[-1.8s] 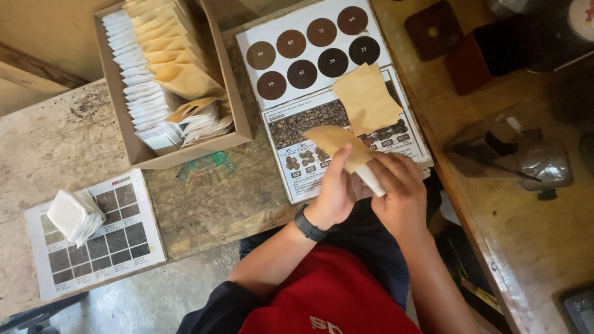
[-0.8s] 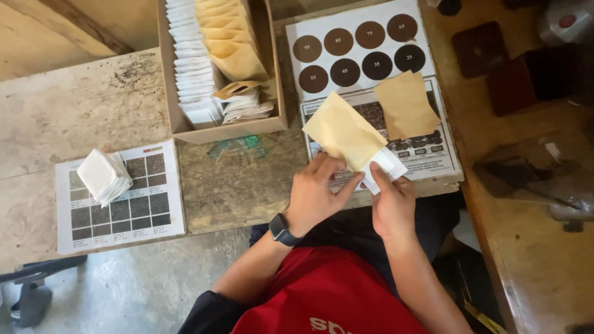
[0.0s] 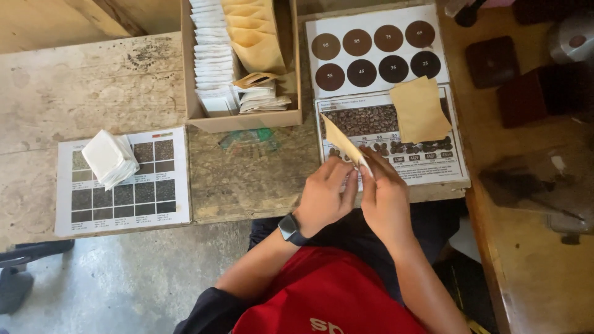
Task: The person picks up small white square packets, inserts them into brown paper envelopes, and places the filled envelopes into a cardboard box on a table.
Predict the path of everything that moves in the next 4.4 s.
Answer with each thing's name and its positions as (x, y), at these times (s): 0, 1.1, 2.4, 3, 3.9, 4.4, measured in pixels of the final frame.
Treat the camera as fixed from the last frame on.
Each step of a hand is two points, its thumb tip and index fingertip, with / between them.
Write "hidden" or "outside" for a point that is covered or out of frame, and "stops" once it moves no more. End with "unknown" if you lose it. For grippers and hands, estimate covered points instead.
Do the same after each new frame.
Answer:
brown paper envelope: (342, 141) (343, 138) (318, 156) (302, 162) (311, 149) (276, 70)
brown paper envelope: (255, 80) (255, 80) (255, 80) (255, 80) (255, 80) (264, 56)
left hand: (354, 173)/(354, 174) (351, 174)/(342, 175) (332, 192)/(329, 199) (309, 189)/(312, 201) (261, 125)/(258, 125) (227, 55)/(239, 61)
right hand: (363, 168)/(358, 154) (356, 158)/(354, 172) (343, 177)/(346, 195) (319, 178)/(311, 176) (324, 159)/(325, 154) (292, 69)/(289, 64)

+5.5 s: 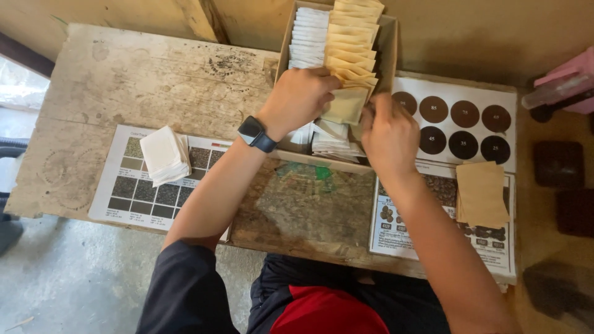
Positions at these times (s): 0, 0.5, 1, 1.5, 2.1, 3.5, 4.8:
white square packet: hidden hidden hidden hidden (397, 125) (500, 259) (501, 263)
left hand: (329, 97)/(334, 93) (331, 99)/(335, 94) (332, 102)/(340, 94) (334, 105)/(334, 99) (326, 112)/(337, 87) outside (469, 213)/(473, 212)
right hand: (368, 111)/(374, 106) (340, 138)/(329, 126) (342, 143)/(333, 128) (346, 136)/(340, 134) (407, 128)/(403, 117) (487, 267)/(494, 256) (473, 259)/(491, 256)

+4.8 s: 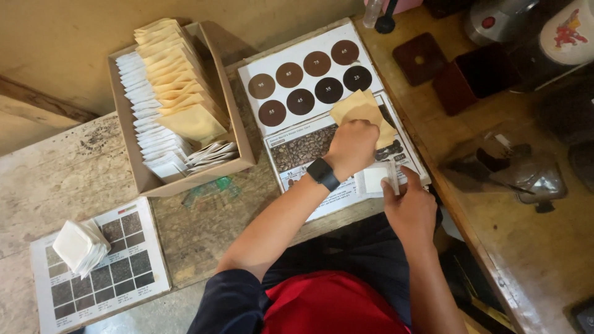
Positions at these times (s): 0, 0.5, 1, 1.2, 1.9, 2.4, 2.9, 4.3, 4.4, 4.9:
brown paper envelope: (363, 114) (363, 114) (360, 112) (360, 111) (329, 153) (317, 164) (319, 170) (328, 183) (329, 184) (333, 187)
left hand: (365, 146)/(367, 143) (364, 149)/(366, 149) (362, 143)/(362, 147) (356, 139)/(355, 143) (342, 179)/(345, 173) (342, 189)/(340, 180) (346, 194)/(341, 184) (346, 209)/(338, 203) (348, 211)/(339, 204) (350, 216)/(341, 208)
right hand: (384, 184)/(401, 171) (388, 185)/(405, 172) (391, 187)/(409, 172) (397, 181)/(414, 169) (352, 174)/(343, 161) (347, 192)/(337, 174) (348, 197)/(339, 177) (345, 208)/(343, 199) (346, 209)/(343, 200) (349, 213)/(347, 207)

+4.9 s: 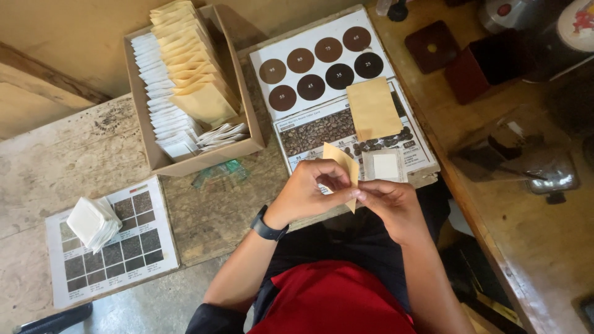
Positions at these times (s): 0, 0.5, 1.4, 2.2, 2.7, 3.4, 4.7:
brown paper envelope: (343, 167) (345, 168) (331, 159) (354, 157) (334, 172) (340, 171) (339, 174)
left hand: (359, 194)/(351, 187) (359, 195)/(349, 189) (349, 186)/(345, 190) (348, 193)/(344, 175) (345, 165)/(346, 150) (348, 157)/(360, 151) (332, 147)/(342, 146)
right hand: (357, 196)/(355, 190) (357, 197)/(354, 192) (360, 182)/(351, 182) (373, 183)/(362, 190) (364, 189)/(362, 201) (368, 186)/(356, 180) (367, 195)/(353, 188)

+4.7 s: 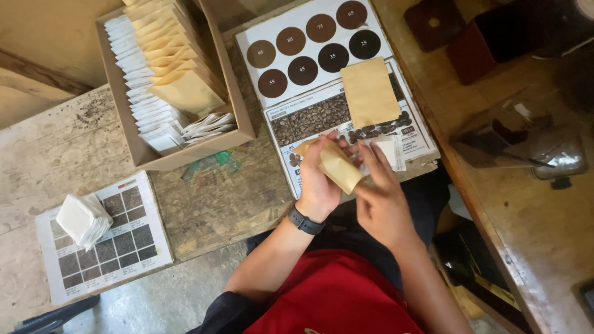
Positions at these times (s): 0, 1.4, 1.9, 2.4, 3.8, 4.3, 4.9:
brown paper envelope: (332, 164) (317, 150) (322, 151) (323, 149) (348, 149) (353, 160) (348, 158)
white square packet: (384, 154) (376, 156) (384, 157) (346, 169) (403, 151) (391, 164) (382, 168)
left hand: (324, 136)/(336, 134) (284, 124)/(312, 132) (290, 124)/(319, 134) (296, 125)/(324, 138) (347, 176)/(353, 169) (352, 148)/(357, 148) (347, 147)/(356, 146)
right hand: (362, 186)/(347, 179) (388, 146)/(392, 143) (406, 157)/(407, 155) (351, 168)/(351, 166) (386, 149)/(402, 148) (382, 159)/(392, 149) (379, 161)/(365, 153)

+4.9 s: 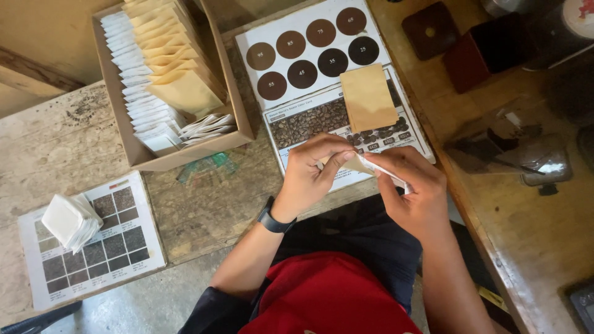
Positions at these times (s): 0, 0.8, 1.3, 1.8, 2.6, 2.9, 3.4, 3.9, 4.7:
brown paper envelope: (351, 162) (352, 165) (358, 166) (354, 170) (356, 174) (356, 174) (336, 143) (331, 145) (339, 144)
white square packet: (385, 173) (385, 170) (383, 166) (384, 170) (383, 173) (385, 174) (376, 170) (373, 179) (376, 183)
left hand: (350, 151)/(358, 150) (349, 152)/(357, 152) (354, 156)/(362, 155) (354, 156)/(364, 156) (355, 159)/(365, 159) (361, 158)/(366, 157) (372, 170)/(357, 164) (361, 169)/(360, 170) (366, 170)/(363, 174)
right hand: (381, 166)/(368, 157) (372, 163)/(367, 156) (376, 160)/(369, 158) (371, 165)/(368, 162) (371, 167)/(368, 165) (370, 166)/(375, 155) (367, 161)/(371, 154) (366, 168)/(365, 165) (374, 169)/(371, 167)

